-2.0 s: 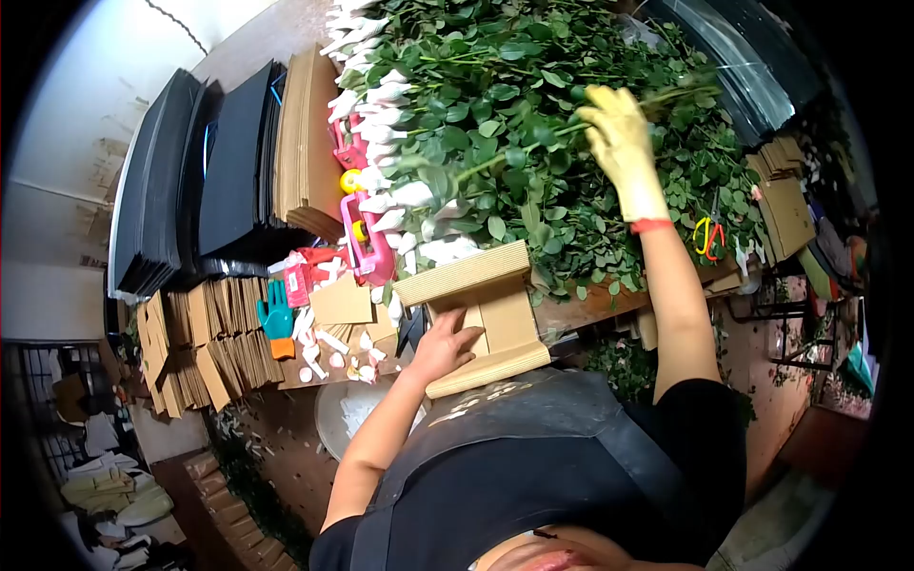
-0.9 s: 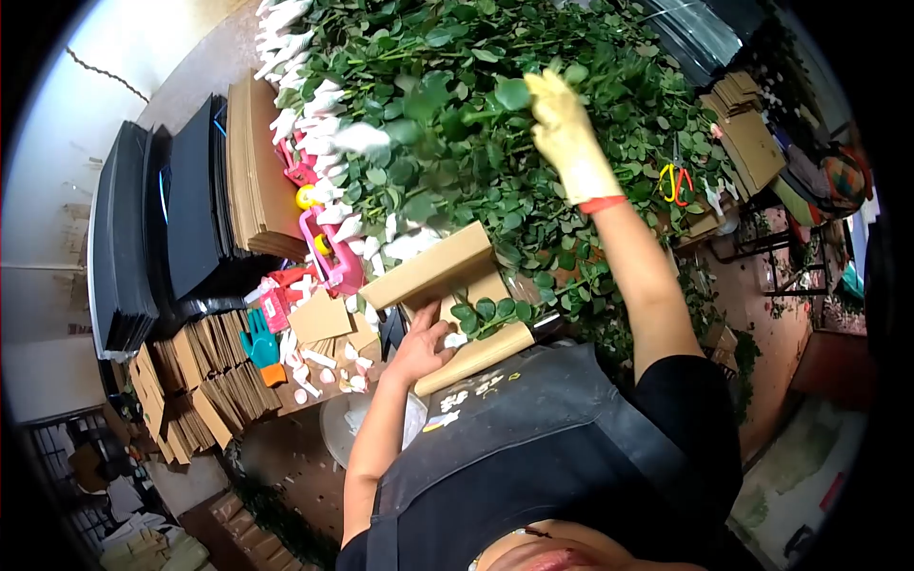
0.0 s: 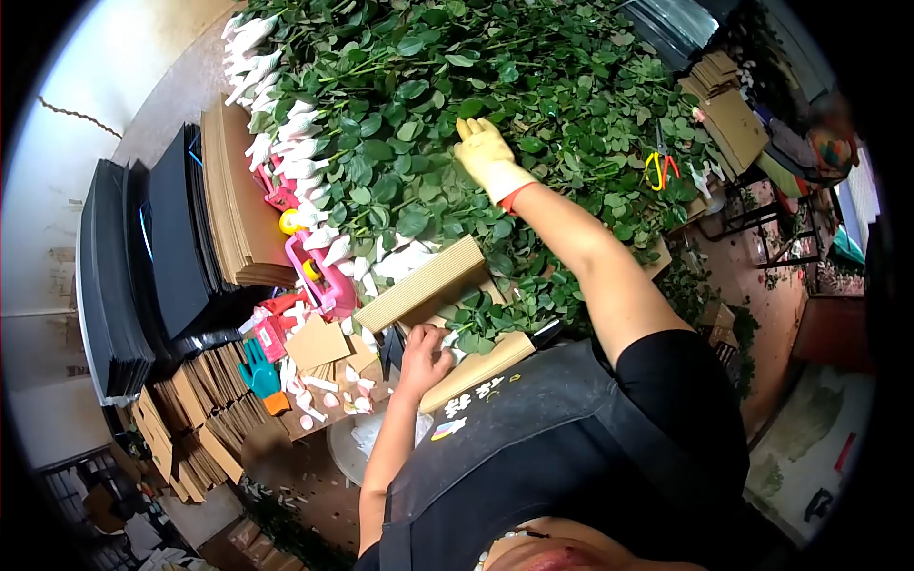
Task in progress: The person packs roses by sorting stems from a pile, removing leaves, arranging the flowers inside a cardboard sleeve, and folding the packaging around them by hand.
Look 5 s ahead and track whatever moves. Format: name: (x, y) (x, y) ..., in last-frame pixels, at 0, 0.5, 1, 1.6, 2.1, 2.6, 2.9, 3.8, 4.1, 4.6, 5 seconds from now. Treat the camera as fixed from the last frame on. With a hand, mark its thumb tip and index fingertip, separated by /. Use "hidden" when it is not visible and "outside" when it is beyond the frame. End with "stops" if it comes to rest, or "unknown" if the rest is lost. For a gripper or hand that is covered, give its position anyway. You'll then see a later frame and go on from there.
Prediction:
leafy rose with white bud net: hidden (451, 163) (532, 269) hidden hidden hidden hidden hidden hidden hidden hidden
leafy rose stem: hidden hidden hidden (415, 57) (466, 68) (663, 95) (770, 263) hidden hidden hidden hidden
leafy rose with white bud net: hidden hidden hidden hidden hidden (595, 171) (595, 171) (540, 137) (507, 268) hidden hidden
left hand: (446, 351)/(446, 334) (443, 353)/(444, 337) (448, 345)/(412, 309) (449, 343)/(431, 321) (450, 344)/(431, 321) (447, 341)/(430, 317) (447, 342)/(430, 320) (438, 332)/(430, 322) (435, 325)/(415, 314) (439, 328)/(422, 314) (439, 329)/(422, 318)
right hand: (463, 141)/(459, 129) (518, 128)/(488, 121) (583, 233)/(568, 234) (461, 73)/(454, 45) (561, 70)/(534, 51) (714, 137)/(702, 109) (766, 209)/(778, 191) (657, 156)/(639, 144) (532, 267)/(524, 265) (536, 234)/(529, 230) (493, 136)/(505, 142)

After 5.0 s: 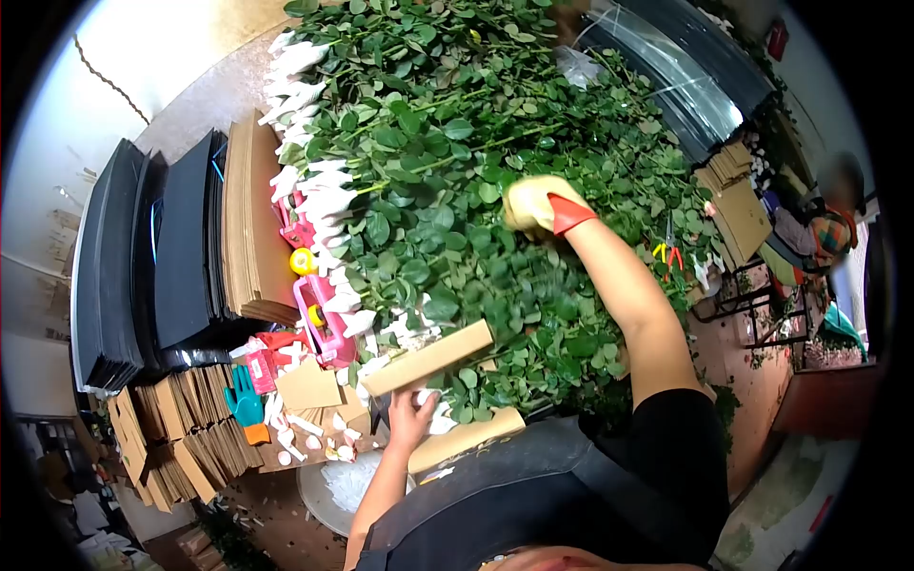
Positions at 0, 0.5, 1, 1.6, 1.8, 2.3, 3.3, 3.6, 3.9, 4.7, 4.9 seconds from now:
leafy rose with white bud net: (478, 264) (423, 197) (391, 180) hidden hidden hidden hidden hidden hidden hidden hidden
leafy rose with white bud net: hidden (384, 118) (382, 105) (416, 171) (355, 141) (484, 335) (488, 356) hidden hidden hidden hidden
bunch of white bud nets: hidden hidden hidden hidden hidden hidden hidden (392, 407) (415, 387) (415, 396) (365, 403)
left hand: (435, 396)/(420, 382) (436, 397)/(424, 384) (437, 396)/(425, 381) (437, 391)/(422, 383) (438, 389)/(422, 381) (436, 389)/(424, 376) (422, 395)/(412, 404) (392, 409)/(398, 412) (420, 386)/(418, 380) (409, 388)/(411, 397) (361, 407)/(368, 414)
right hand: (520, 220)/(529, 228) (447, 166)/(445, 156) (460, 91)/(435, 83) (465, 201)/(465, 170) (445, 139)/(422, 121) (601, 309)/(573, 300) (448, 373)/(450, 357) (444, 370)/(446, 355) (447, 377)/(448, 359) stops

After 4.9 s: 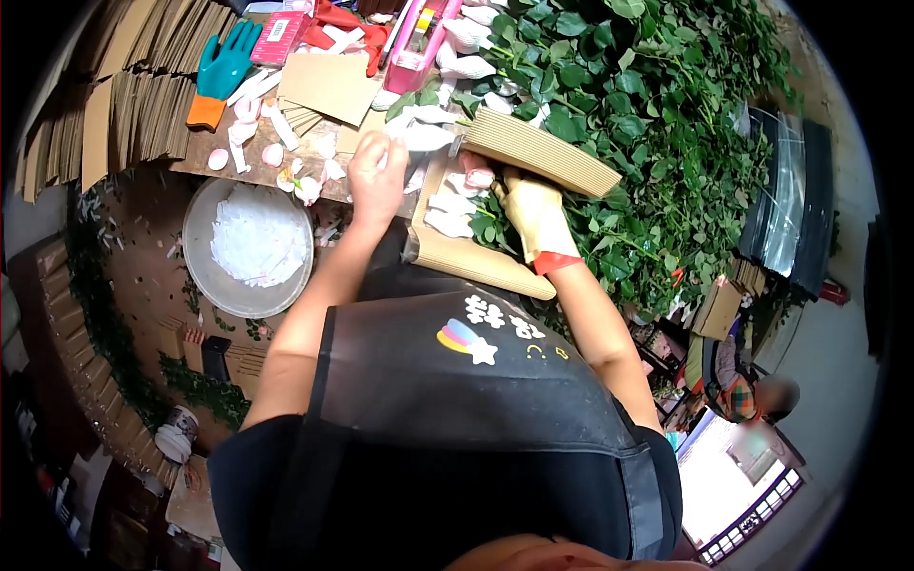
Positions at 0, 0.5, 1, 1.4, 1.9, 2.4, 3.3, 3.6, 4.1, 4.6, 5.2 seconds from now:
bunch of white bud nets: (407, 143) (403, 177) (399, 207) (417, 189) (415, 235) (392, 214) hidden hidden hidden hidden hidden
left hand: (398, 144)/(396, 158) (466, 188)/(448, 189) (417, 192)/(401, 196) (415, 179)/(408, 196) (439, 237)/(424, 221) (375, 185)/(377, 190) (450, 230)/(447, 169) (459, 212)/(455, 164) (464, 203)/(459, 174) (460, 204)/(454, 185) (468, 184)/(466, 155)
right hand: (496, 186)/(507, 170) (491, 199)/(509, 181) (483, 218)/(506, 182) (496, 208)/(507, 183) (473, 234)/(481, 234) (477, 233)/(479, 231) (471, 214)/(479, 213) (483, 222)/(489, 218) (489, 207)/(489, 201) (481, 181)/(485, 176) (490, 192)/(500, 190)

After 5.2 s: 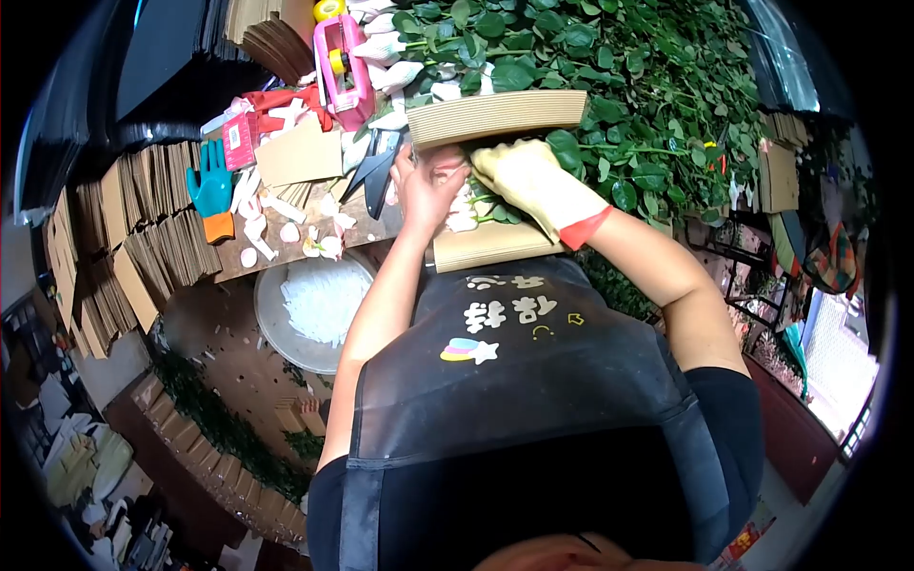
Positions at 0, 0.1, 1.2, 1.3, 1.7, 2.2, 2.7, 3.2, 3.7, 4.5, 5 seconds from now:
long corrugated cardboard sheet: hidden hidden hidden hidden hidden hidden hidden (573, 26) (510, 103) (467, 116) (494, 109)
left hand: (464, 174)/(447, 149) (464, 175)/(446, 149) (462, 177)/(448, 164) (463, 174)/(450, 160) (450, 171)/(418, 151) (397, 203)/(394, 196) (385, 202)/(382, 192) (429, 179)/(433, 183) (433, 210)/(412, 214) (486, 218)/(471, 175) (483, 189)/(474, 148)
right hand: (480, 173)/(490, 166) (482, 167)/(492, 162) (470, 166)/(480, 161) (468, 170)/(476, 163) (474, 219)/(481, 200) (439, 239)/(450, 216) (243, 14)/(252, 16) (595, 158)/(599, 163) (501, 217)/(485, 210) (442, 152)/(439, 130) (310, 166)/(310, 157)

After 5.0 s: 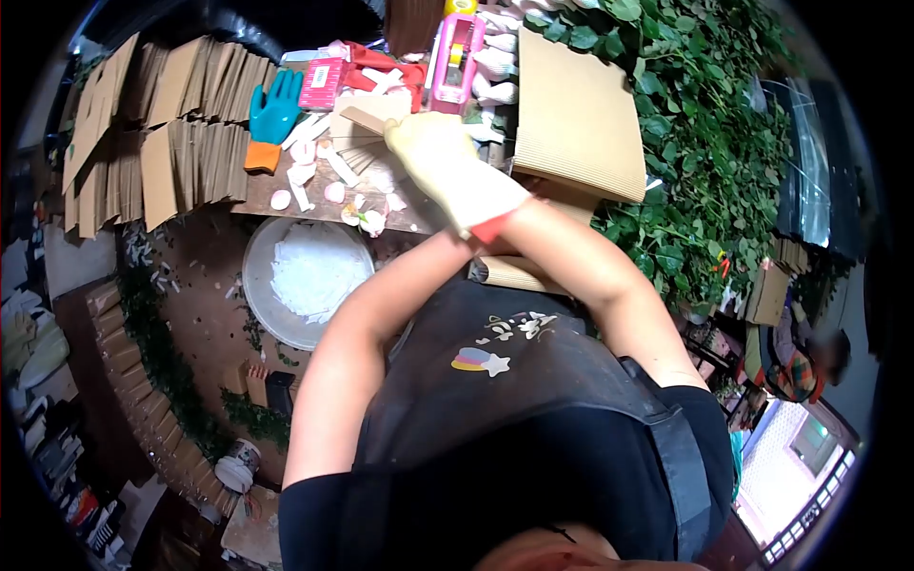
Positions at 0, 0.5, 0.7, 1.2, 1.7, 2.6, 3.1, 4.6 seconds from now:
small cardboard card: (371, 114) (527, 219) (523, 217) (528, 221) (528, 221) (528, 221) (528, 221) hidden
leafy rose with white bud net: hidden hidden hidden hidden hidden (697, 191) (663, 214) hidden
left hand: (537, 223)/(540, 185) (519, 237)/(528, 204) (485, 211)/(498, 188) (514, 226)/(526, 219) (518, 226)/(531, 217) (512, 228)/(522, 219) (526, 258)/(526, 202) (521, 259)/(534, 208)
right hand: (401, 137)/(403, 129) (540, 236)/(545, 248) (538, 234)/(544, 249) (677, 174)/(693, 147) (657, 177)/(655, 175) (732, 207)/(731, 196) (716, 261)/(716, 246) (612, 261)/(607, 253)

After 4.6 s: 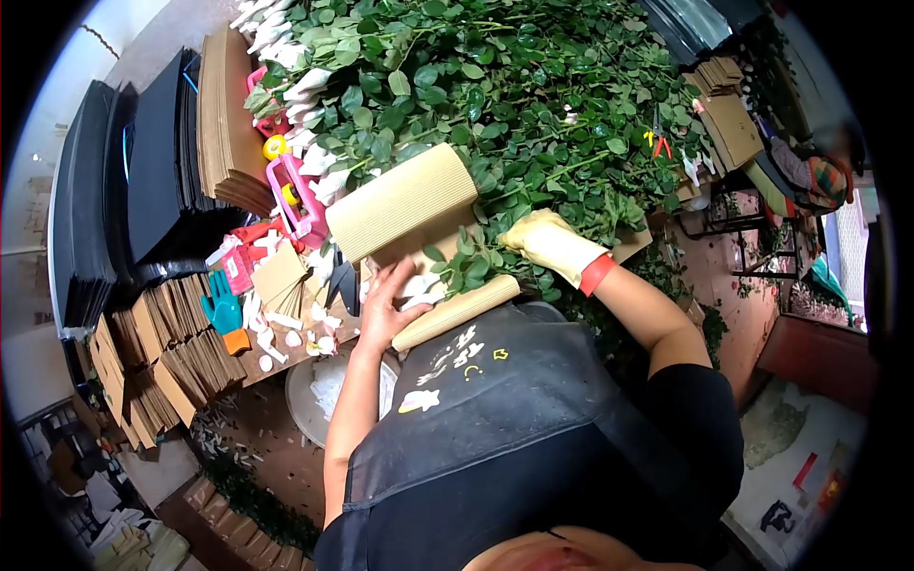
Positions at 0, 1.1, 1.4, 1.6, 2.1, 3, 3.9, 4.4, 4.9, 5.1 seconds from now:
leafy rose with white bud net: hidden (481, 83) (452, 118) (442, 134) (486, 236) hidden hidden hidden hidden hidden
leafy rose with white bud net: hidden (438, 101) (425, 142) hidden hidden (468, 194) hidden hidden hidden hidden
leafy rose with white bud net: hidden hidden hidden hidden hidden hidden (488, 139) (483, 104) (571, 122) (465, 227)
left hand: (431, 307)/(411, 262) (425, 290)/(421, 277) (424, 290)/(418, 283) (425, 289)/(418, 282) (424, 289)/(411, 259) (420, 274)/(403, 257) (417, 268)/(404, 248) (415, 270)/(401, 254) stops
right hand: (517, 248)/(510, 244) (526, 87)/(521, 75) (512, 106)/(491, 89) (505, 128)/(485, 114) (513, 229)/(505, 223) (541, 175)/(519, 163) (508, 137)/(501, 129) (520, 105)/(502, 95) (610, 138)/(582, 118) (497, 221)/(474, 213)

